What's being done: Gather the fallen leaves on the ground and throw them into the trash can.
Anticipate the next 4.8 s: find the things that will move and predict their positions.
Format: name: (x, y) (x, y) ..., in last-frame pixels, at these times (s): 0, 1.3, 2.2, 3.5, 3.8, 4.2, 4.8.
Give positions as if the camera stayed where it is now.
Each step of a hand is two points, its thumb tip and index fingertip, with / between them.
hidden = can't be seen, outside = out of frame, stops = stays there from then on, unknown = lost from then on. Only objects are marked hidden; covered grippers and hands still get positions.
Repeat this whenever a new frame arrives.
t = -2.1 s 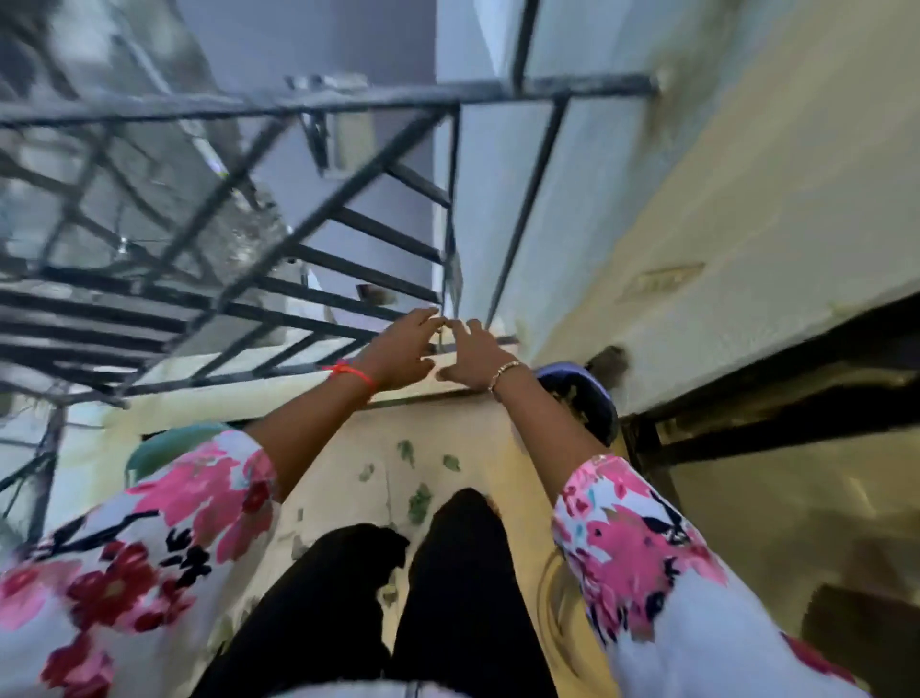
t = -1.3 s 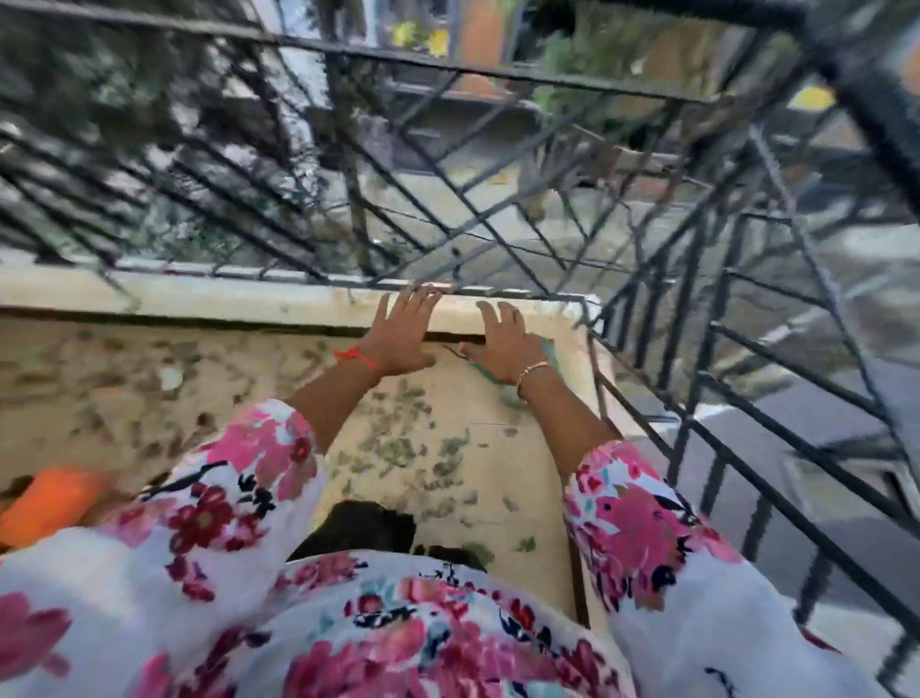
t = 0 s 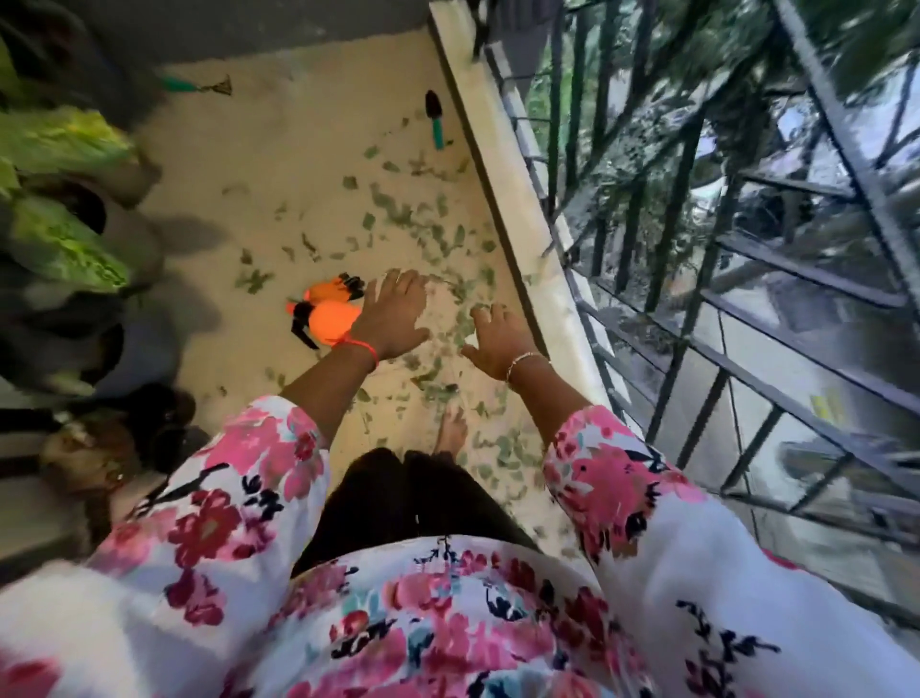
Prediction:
crumpled white paper: (477, 341) (477, 341) (477, 341) (460, 313) (461, 304) (502, 298) (591, 560)
left hand: (430, 326)/(419, 269) (392, 218)/(390, 183) (433, 325)/(438, 300) (466, 308)/(469, 309) (464, 308)/(466, 305) (514, 295)/(514, 294) (586, 546)/(585, 544)
right hand: (461, 347)/(475, 316) (408, 233)/(422, 218) (433, 327)/(443, 316) (464, 318)/(464, 315) (462, 312)/(467, 304) (500, 305)/(502, 299) (582, 553)/(591, 551)

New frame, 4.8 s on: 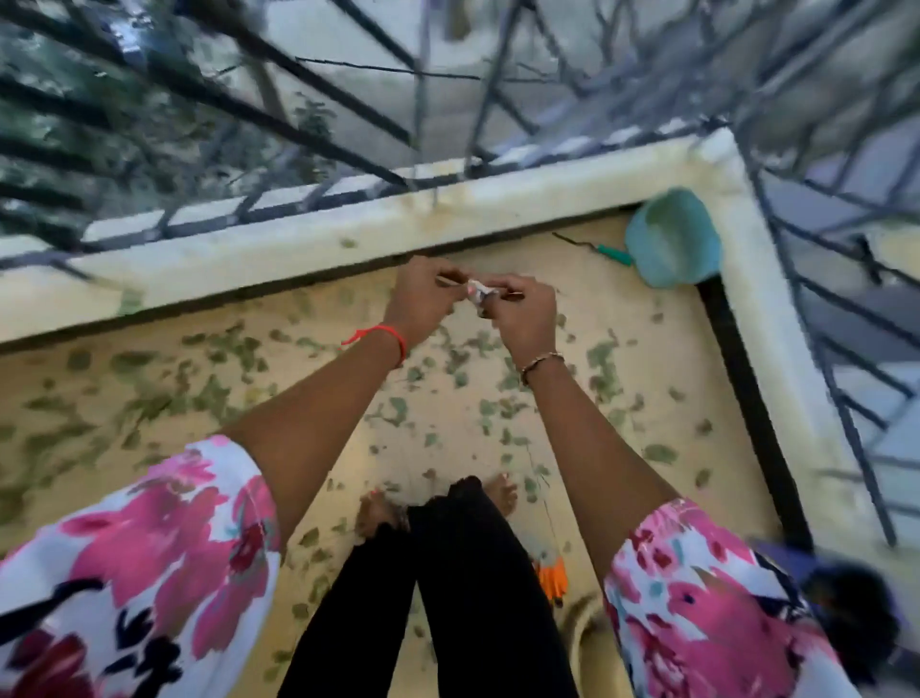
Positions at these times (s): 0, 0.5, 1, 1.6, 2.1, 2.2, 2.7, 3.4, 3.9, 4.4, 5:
crumpled white paper: (479, 294) (773, 491) (838, 613) (914, 649) outside outside outside hidden hidden hidden hidden
left hand: (469, 289)/(467, 289) (702, 469)/(720, 449) (763, 553)/(772, 548) (856, 583)/(860, 581) (880, 606)/(890, 576) (883, 588)/(896, 557) (829, 452)/(846, 404) (616, 529)/(554, 415) outside outside outside
right hand: (480, 294)/(477, 280) (728, 482)/(743, 483) (804, 608)/(808, 610) (884, 648)/(882, 651) (882, 607)/(888, 617) (889, 594)/(894, 602) (828, 453)/(843, 431) (699, 499)/(648, 411) outside outside outside

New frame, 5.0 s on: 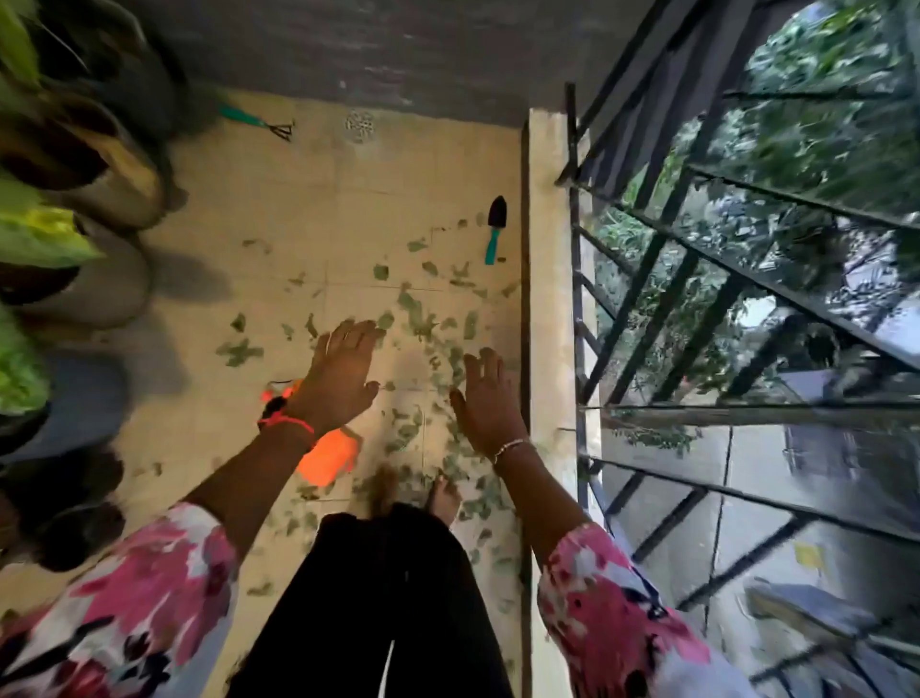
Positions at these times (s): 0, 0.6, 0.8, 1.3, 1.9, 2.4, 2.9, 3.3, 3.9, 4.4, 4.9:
handful of green fallen leaves: (427, 259) (427, 259) (427, 259) (429, 267) (428, 262) (414, 269) (435, 289) (437, 292) (434, 291) (409, 304) (415, 312)
left hand: (376, 375)/(377, 322) (389, 315)/(386, 292) (391, 318)/(388, 287) (424, 281)/(404, 251) (418, 260)/(411, 240) (416, 245)/(413, 232) (434, 274)/(439, 264) (439, 279)/(444, 268) (430, 280)/(430, 270) (401, 288)/(405, 280) (408, 302)/(409, 288)
right hand: (452, 385)/(467, 350) (421, 313)/(435, 295) (421, 304)/(435, 288) (442, 265)/(466, 260) (443, 225)/(450, 217) (413, 250)/(409, 239) (473, 275)/(466, 272) (495, 272)/(500, 259) (467, 289)/(479, 280) (412, 289)/(410, 282) (425, 319)/(444, 313)

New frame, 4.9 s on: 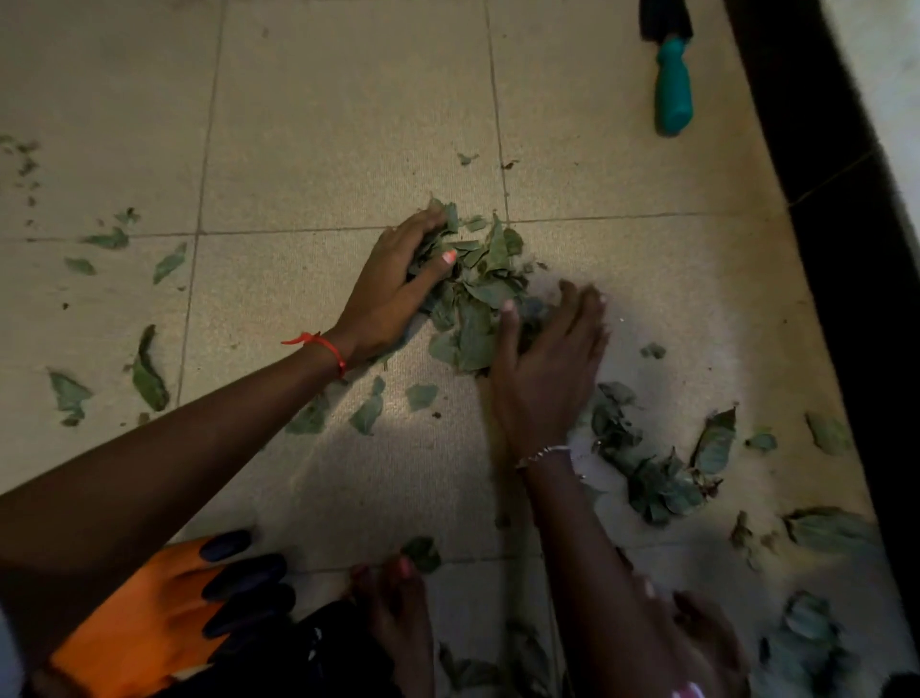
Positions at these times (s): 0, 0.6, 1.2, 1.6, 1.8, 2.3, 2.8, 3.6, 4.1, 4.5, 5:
handful of green fallen leaves: (476, 288) (455, 324) (468, 307) (456, 297) (455, 282) (451, 294) (438, 323) (410, 212) outside hidden hidden
left hand: (453, 252)/(448, 218) (466, 234)/(469, 215) (457, 233)/(464, 211) (464, 236)/(471, 214) (435, 210)/(438, 183) (415, 220)/(421, 192) (448, 240)/(459, 225) (414, 148)/(437, 137) unknown
right hand: (514, 305)/(564, 285) (473, 232)/(460, 225) (502, 220)/(485, 217) (475, 266)/(505, 241) (502, 185)/(497, 178) (474, 184)/(439, 217) (466, 244)/(467, 228) (431, 154)/(401, 159) unknown

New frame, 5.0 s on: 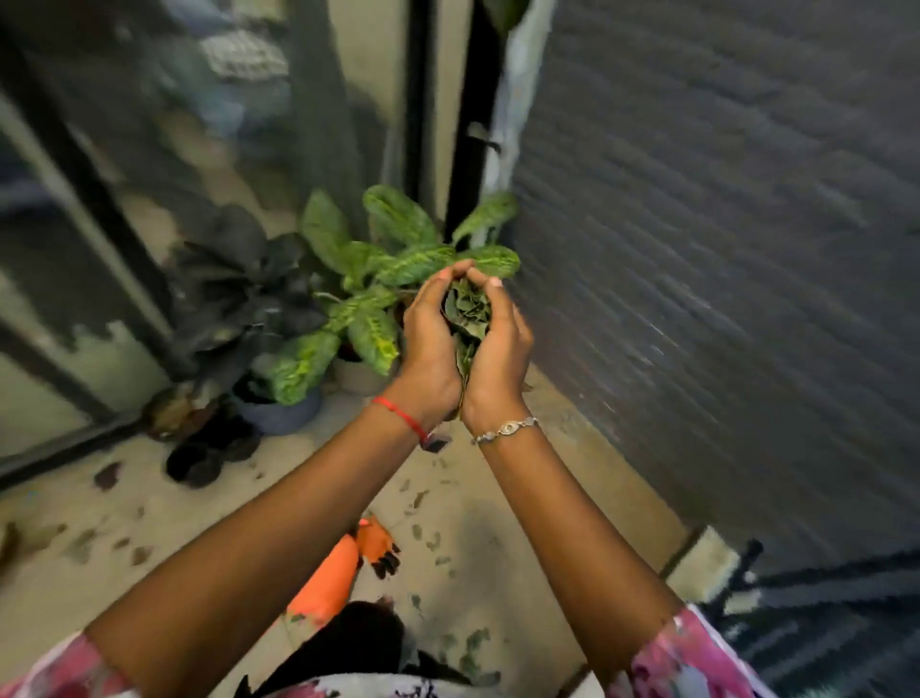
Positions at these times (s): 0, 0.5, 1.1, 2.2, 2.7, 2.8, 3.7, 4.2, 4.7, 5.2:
handful of green fallen leaves: (466, 314) outside outside outside outside outside outside outside hidden hidden
left hand: (453, 275)/(475, 263) outside outside outside outside outside outside unknown
right hand: (484, 286)/(463, 276) outside outside outside outside outside outside unknown

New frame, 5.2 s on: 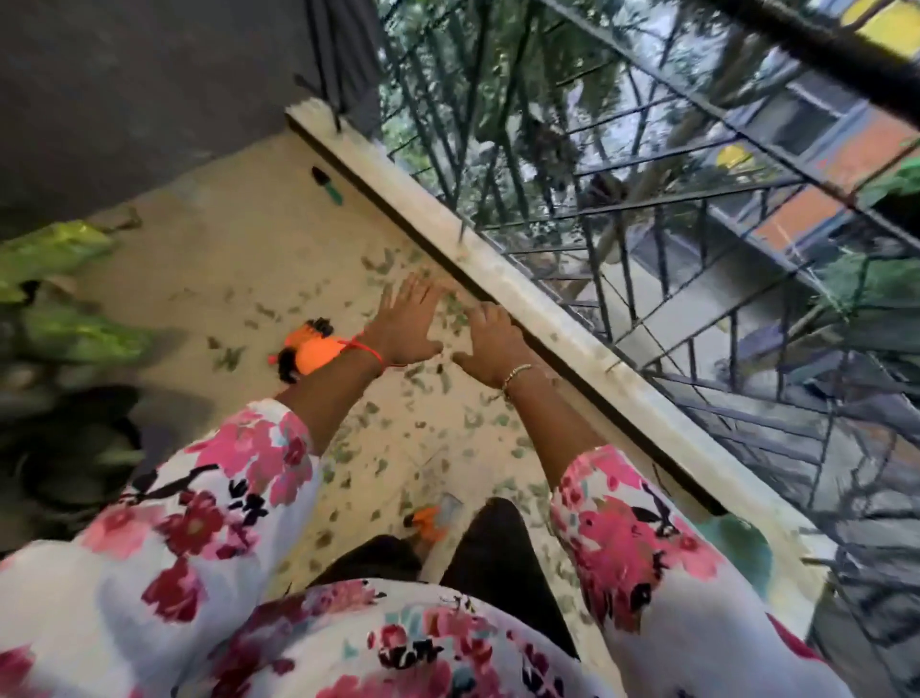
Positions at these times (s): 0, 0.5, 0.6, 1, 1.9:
left hand: (446, 342)/(439, 277) (368, 253)/(347, 205) (359, 234)/(337, 190) (314, 194)/(283, 156) (155, 91)/(103, 68)
right hand: (453, 350)/(470, 303) (383, 239)/(382, 204) (377, 220)/(375, 187) (340, 170)/(334, 146) (200, 47)/(178, 33)

